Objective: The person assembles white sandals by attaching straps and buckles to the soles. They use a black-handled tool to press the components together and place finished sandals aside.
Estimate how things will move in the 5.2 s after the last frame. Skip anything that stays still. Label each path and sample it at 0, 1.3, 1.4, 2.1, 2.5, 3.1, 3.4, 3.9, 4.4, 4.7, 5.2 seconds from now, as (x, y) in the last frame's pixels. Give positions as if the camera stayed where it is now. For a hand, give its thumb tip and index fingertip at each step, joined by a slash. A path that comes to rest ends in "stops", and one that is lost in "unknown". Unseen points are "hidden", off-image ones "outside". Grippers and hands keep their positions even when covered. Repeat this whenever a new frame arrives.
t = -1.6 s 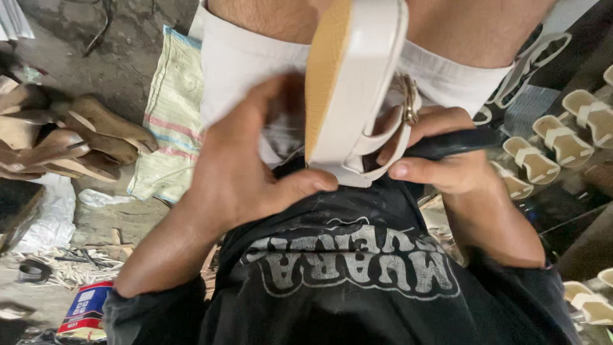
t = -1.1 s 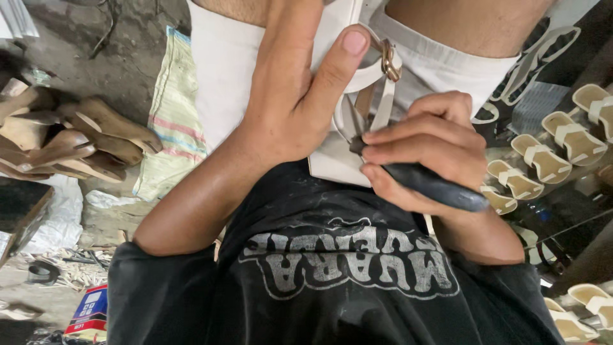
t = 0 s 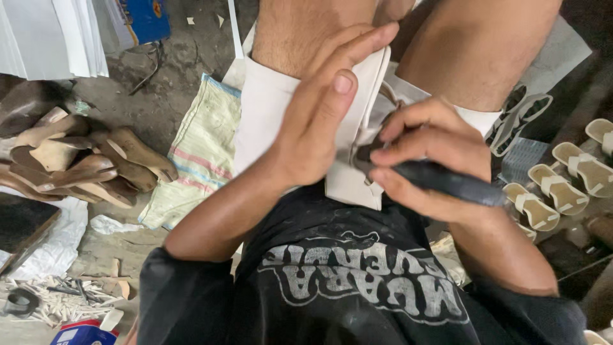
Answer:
white wedge sandal with buckle: (360, 125) (368, 152) (367, 153) (379, 158) (420, 114) (411, 110) (415, 107) (403, 90) (385, 125) (377, 115) (368, 116)
black-handled pincer tool: (426, 175) (430, 212) (427, 212) (451, 175) (511, 238) (498, 239) (503, 235) (490, 229) (439, 243) (421, 242) (415, 220)
left hand: (356, 76)/(385, 38) (383, 129)/(377, 132) (381, 128)/(379, 130) (396, 123)/(386, 126) (402, 197)/(453, 160) (399, 181)/(422, 158) (401, 187)/(437, 158) (389, 173)/(419, 165) (385, 203)/(396, 150) (376, 208)/(370, 159) (362, 209)/(354, 168)
right hand: (377, 171)/(388, 156) (382, 196)/(393, 186) (383, 196)/(395, 185) (392, 164)/(404, 148) (442, 231)/(449, 198) (428, 221)/(440, 200) (436, 219)/(450, 199) (424, 217)/(439, 204) (388, 236)/(399, 224) (378, 230)/(387, 221) (378, 214)/(389, 201)

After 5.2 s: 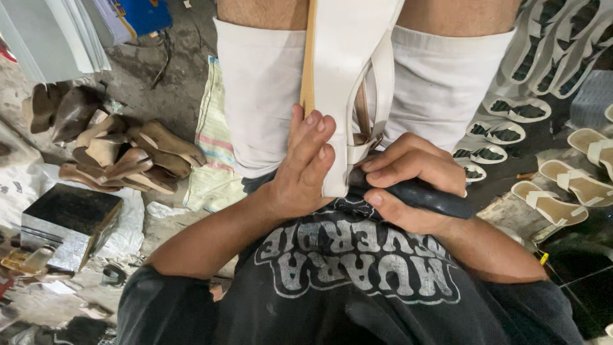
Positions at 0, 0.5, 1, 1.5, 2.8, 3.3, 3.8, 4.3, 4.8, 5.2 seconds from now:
white wedge sandal with buckle: (343, 81) (351, 85) (339, 90) (308, 93) (319, 96) (311, 97) (309, 93) (308, 87) (303, 90) (313, 95)
black-handled pincer tool: (410, 195) (429, 178) (421, 177) (404, 193) (403, 190) (399, 184) (413, 164) (386, 145) (407, 111) (399, 129)
left hand: (360, 186)/(328, 147) (349, 164)/(358, 151) (339, 159)/(270, 70) (295, 140)/(254, 68) (299, 140)/(272, 65) (299, 135)/(264, 66) (297, 123)/(264, 74) (299, 120)/(274, 84) (296, 35)/outside (292, 32)/outside
right hand: (367, 193)/(378, 177) (375, 190)/(380, 171) (375, 194)/(374, 180) (354, 191)/(361, 175) (351, 185)/(360, 176) (346, 181)/(351, 168) (361, 172)/(368, 153) (327, 142)/(338, 125) (364, 119)/(372, 102) (364, 129)/(368, 106)

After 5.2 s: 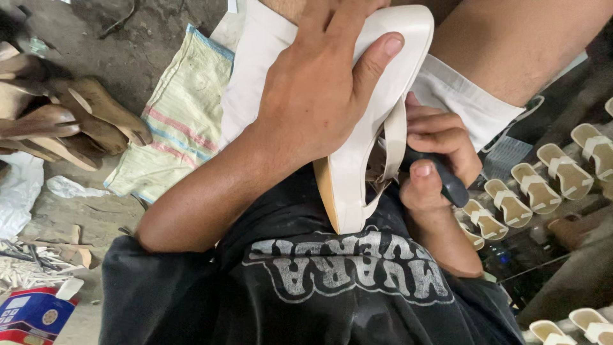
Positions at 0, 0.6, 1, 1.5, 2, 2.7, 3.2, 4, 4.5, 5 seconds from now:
white wedge sandal with buckle: (375, 115) (342, 150) (329, 174) (416, 105) (421, 90) (492, 50) (466, 0) (517, 128) (402, 230) (403, 229)
black-handled pincer tool: (433, 168) (404, 199) (401, 193) (396, 187) (396, 187) (396, 187) (396, 187) (417, 133) (433, 126) (432, 129)
left hand: (384, 50)/(373, 7) (375, 30)/(418, 42) (419, 104)/(430, 104) outside outside (440, 138)/(482, 72) (413, 138)/(448, 81) (387, 132)/(398, 94) (400, 87)/(426, 55) (388, 100)/(406, 64)
right hand: (420, 162)/(413, 139) (395, 175)/(403, 145) (441, 189)/(527, 117) (451, 210)/(519, 133) (413, 195)/(458, 113) (461, 70)/(486, 75) (440, 19)/(484, 18) (470, 134)/(508, 143) (403, 224)/(404, 239) (414, 225)/(409, 241)

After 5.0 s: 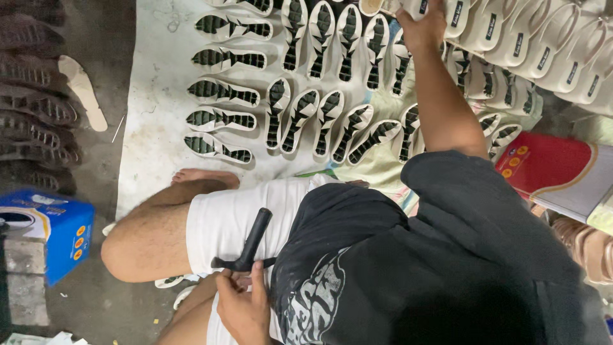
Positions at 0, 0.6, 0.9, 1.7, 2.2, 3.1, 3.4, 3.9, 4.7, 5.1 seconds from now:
black-handled pincer tool: (251, 245) (244, 211) (233, 226) hidden hidden hidden hidden hidden (250, 264) (250, 264)
white wedge sole with ribbed underside: (186, 227) (186, 227) (186, 227) (158, 236) (103, 288) outside outside outside (129, 265) outside
left hand: (260, 265)/(237, 271) outside outside (192, 218)/(181, 232) (153, 274)/(127, 263) (116, 293)/(88, 294) (139, 277)/(109, 279) (132, 288)/(97, 291) (166, 334)/outside (223, 307)/(214, 315)
right hand: outside (259, 198)/(243, 189) (256, 217)/(246, 210) (168, 241)/(173, 236) (136, 250)/(130, 247) outside unknown

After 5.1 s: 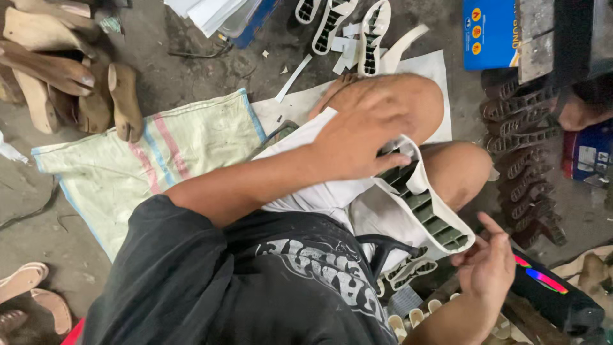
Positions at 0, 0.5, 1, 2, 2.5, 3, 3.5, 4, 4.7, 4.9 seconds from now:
white wedge sole with ribbed underside: (423, 199) (442, 197) (442, 197) (442, 197) (442, 197) (434, 210) (385, 213) (534, 200) (551, 218) (551, 218)
tapered white strip: (294, 79) (294, 79) (309, 45) outside outside outside outside outside (581, 241) (584, 230)
left hand: (401, 147)/(410, 122) (294, 67)/(297, 61) (295, 81)/(287, 60) (475, 1)/(494, 4) (471, 48)/outside (382, 124)/(391, 99) (399, 265)/(437, 227) (534, 182)/(560, 98) (535, 131)/(539, 111) (543, 140)/(545, 112)
right hand: (505, 237)/(480, 221) (458, 238)/(459, 234) (496, 238)/(490, 238) (525, 102)/(559, 81) (592, 63)/outside unknown

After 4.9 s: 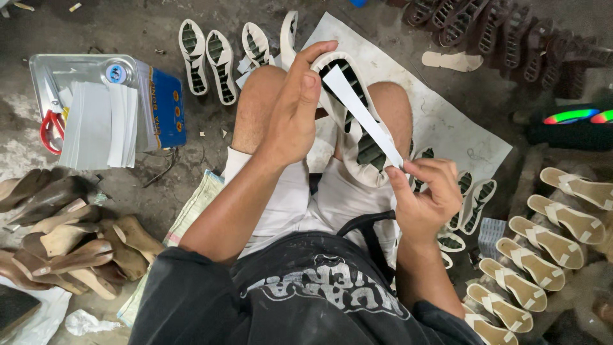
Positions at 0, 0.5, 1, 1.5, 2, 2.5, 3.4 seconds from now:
white wedge sole with ribbed underside: (352, 120) (364, 101) (382, 95) (381, 101) (370, 106) (377, 106) (370, 109)
left hand: (311, 77)/(330, 46) (334, 66)/(333, 45) (363, 74)/(341, 47) (378, 103)/(333, 52) (380, 122)/(335, 72) (383, 119)/(332, 66) (386, 143)/(342, 95)
right hand: (386, 167)/(406, 166) (384, 168)/(396, 159) (389, 166)/(401, 164) (395, 162)/(409, 163) (391, 164)/(407, 169) (391, 165)/(408, 171) (384, 162)/(402, 166)

